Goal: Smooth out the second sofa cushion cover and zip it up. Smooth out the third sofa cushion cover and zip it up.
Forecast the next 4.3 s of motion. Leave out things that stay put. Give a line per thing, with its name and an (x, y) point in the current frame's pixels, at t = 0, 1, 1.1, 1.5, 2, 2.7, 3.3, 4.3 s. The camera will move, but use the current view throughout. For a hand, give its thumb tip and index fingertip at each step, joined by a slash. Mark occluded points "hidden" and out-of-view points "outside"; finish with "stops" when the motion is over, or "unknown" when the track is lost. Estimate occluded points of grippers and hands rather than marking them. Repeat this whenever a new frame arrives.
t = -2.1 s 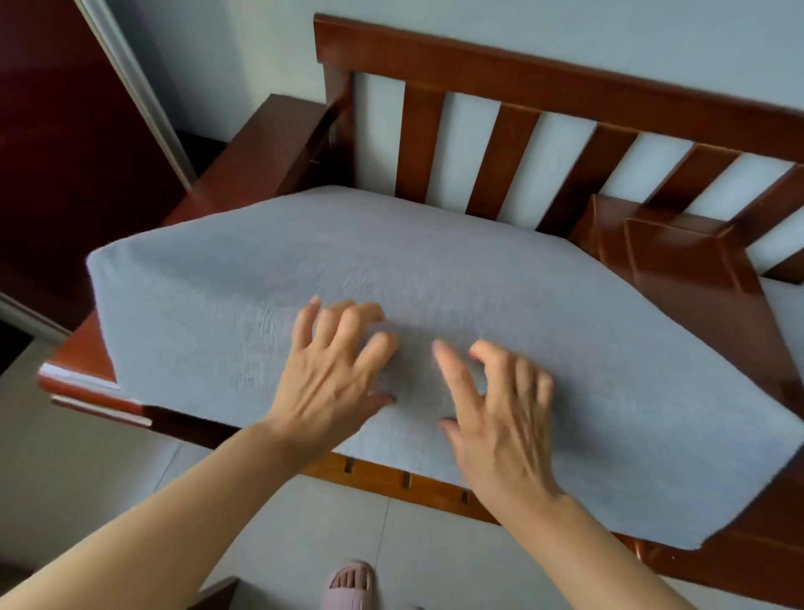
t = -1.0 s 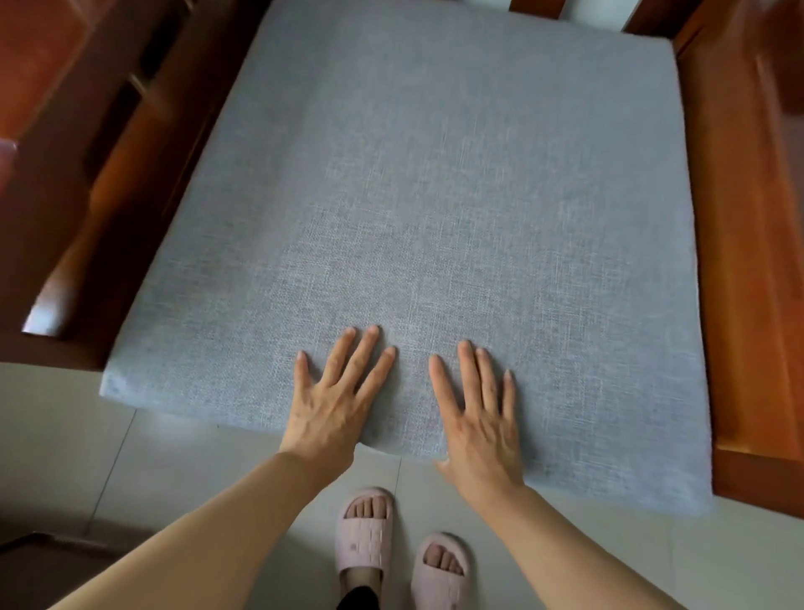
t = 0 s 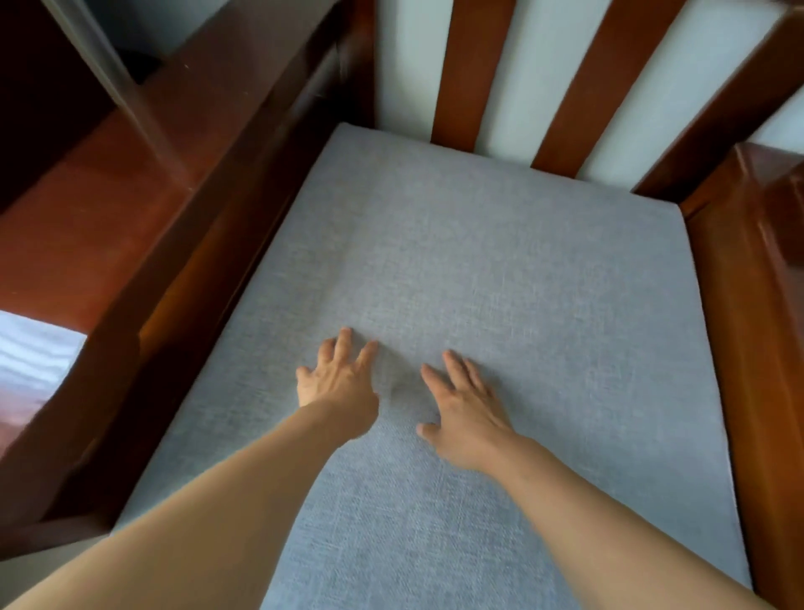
left hand: (377, 386)/(372, 328) outside outside unknown
right hand: (418, 417)/(425, 352) (247, 586)/(243, 425) outside/(137, 518) unknown

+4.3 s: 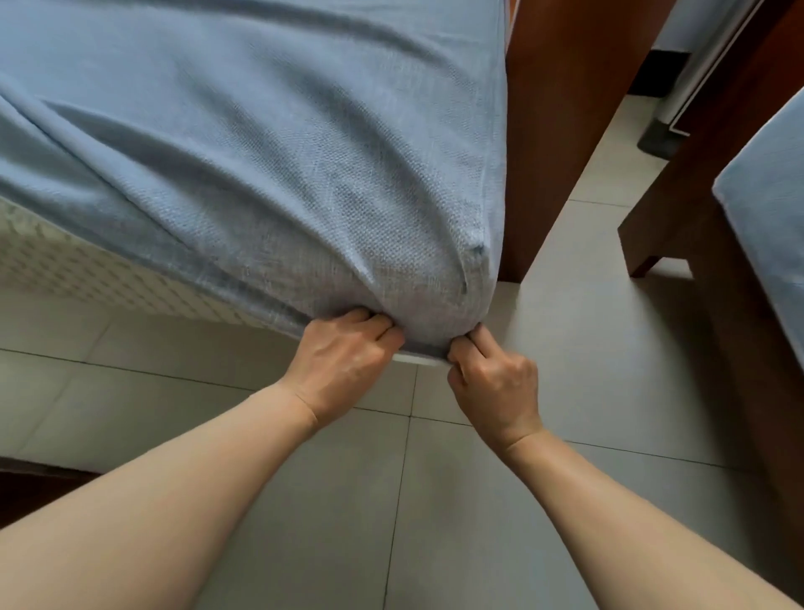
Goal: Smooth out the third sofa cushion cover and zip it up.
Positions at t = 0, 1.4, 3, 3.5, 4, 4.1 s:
grey-blue covered sofa cushion: (264, 138) (317, 162) (325, 110) (310, 28) outside outside
left hand: (376, 336)/(377, 350) (103, 348)/(118, 316) outside outside outside outside
right hand: (474, 367)/(461, 363) (262, 376)/(235, 299) outside outside outside outside

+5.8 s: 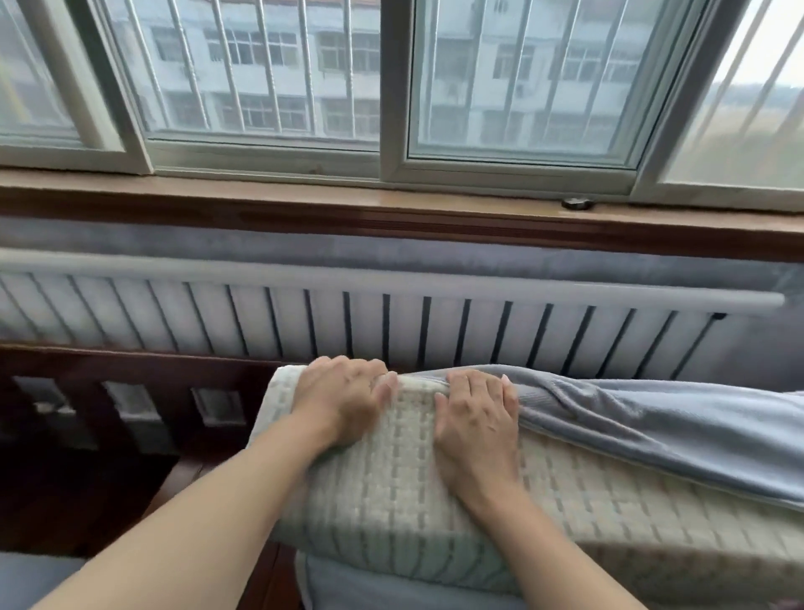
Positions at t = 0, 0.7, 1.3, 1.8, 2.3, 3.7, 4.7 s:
grey-blue covered sofa cushion: (528, 497) (482, 495) (478, 485) (471, 506) (467, 530) (612, 530) (673, 525)
left hand: (393, 367)/(381, 380) (344, 385)/(345, 395) (331, 341)/(301, 367) (301, 497)/(281, 439) (264, 490)/(267, 478) (657, 479)/(694, 439) outside
right hand: (444, 396)/(448, 391) (399, 390)/(416, 374) (402, 378)/(422, 364) (438, 369)/(429, 363) (382, 474)/(362, 499) outside outside

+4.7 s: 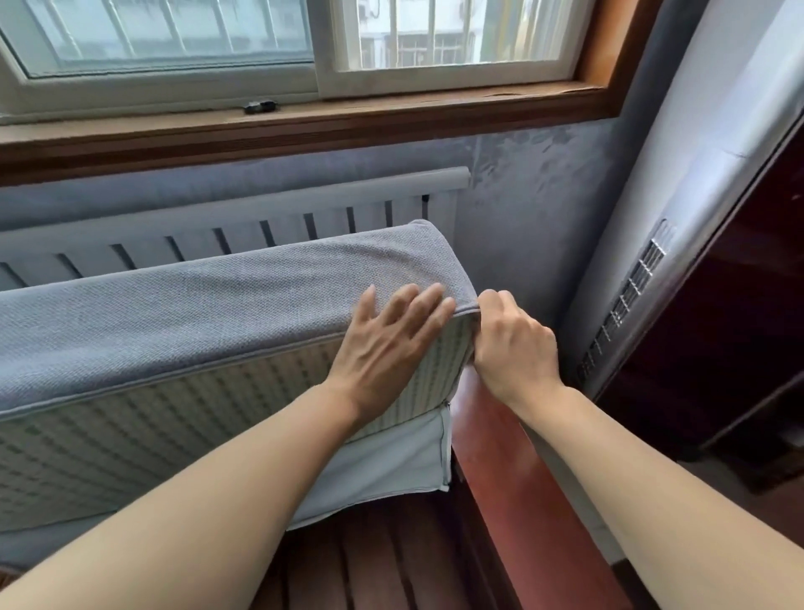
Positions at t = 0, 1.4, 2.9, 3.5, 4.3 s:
grey-blue covered sofa cushion: (232, 396) (266, 415) (299, 397) (297, 387) (313, 403)
left hand: (408, 340)/(436, 303) (439, 423)/(443, 390) (479, 302)/(474, 308) (481, 302)/(474, 305) (470, 316)/(462, 306)
right hand: (492, 319)/(486, 319) (453, 400)/(435, 409) (475, 404)/(461, 389) (443, 412)/(443, 413) (487, 280)/(495, 312)

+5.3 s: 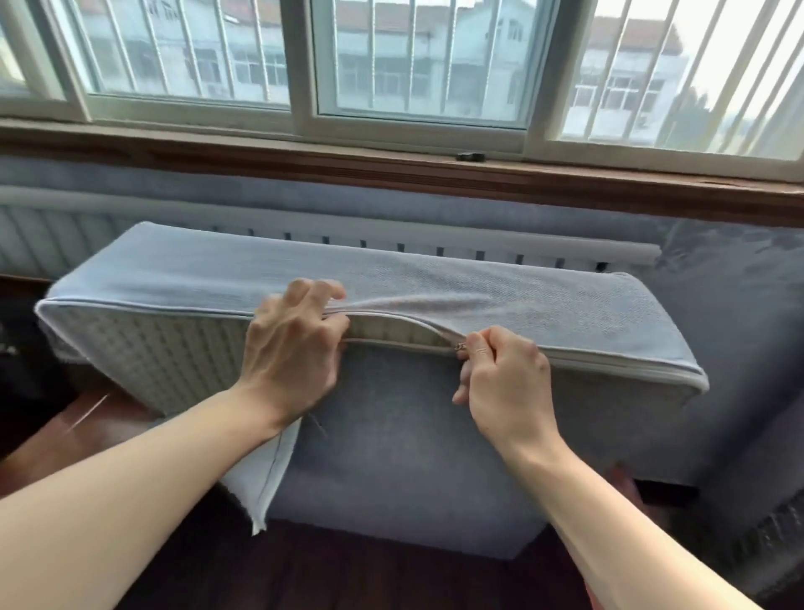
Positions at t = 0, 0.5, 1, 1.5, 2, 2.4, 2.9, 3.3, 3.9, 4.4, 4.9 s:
grey-blue covered sofa cushion: (383, 384) (314, 385) (229, 376) (191, 375) (217, 365) (205, 368) (191, 376) (203, 377) (253, 369) (259, 365) (238, 367)
left hand: (318, 347)/(325, 345) (118, 322)/(119, 317) (62, 323)/(46, 322) (44, 340)/(54, 323) (59, 303)/(45, 309) (56, 308)/(15, 317) (82, 335)/(42, 348) (118, 374)/(68, 394) (157, 412)/(127, 425) (134, 401)/(144, 392) (122, 339)/(141, 280)
right hand: (474, 329)/(459, 359) (219, 305)/(197, 334) (73, 285)/(64, 314) (4, 302)/(30, 305) (82, 302)/(63, 299) (89, 308)/(69, 303) (65, 303)/(60, 296) (72, 339)/(81, 329) (127, 398)/(139, 375) (104, 390)/(129, 368) (186, 357)/(179, 292)

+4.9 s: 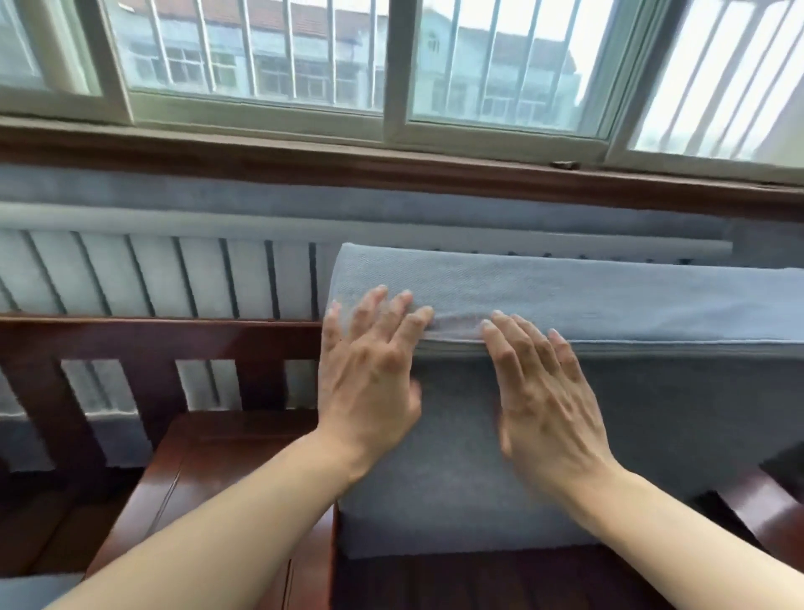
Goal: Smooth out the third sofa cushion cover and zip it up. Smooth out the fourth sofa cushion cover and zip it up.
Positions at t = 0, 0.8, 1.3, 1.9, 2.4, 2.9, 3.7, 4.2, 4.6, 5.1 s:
grey-blue covered sofa cushion: (559, 396) (709, 473) outside outside outside outside outside stops
left hand: (403, 381)/(422, 310) (676, 524)/(678, 419) outside outside outside outside outside outside outside outside
right hand: (517, 392)/(492, 321) (741, 539)/(742, 435) outside outside outside outside outside outside outside outside

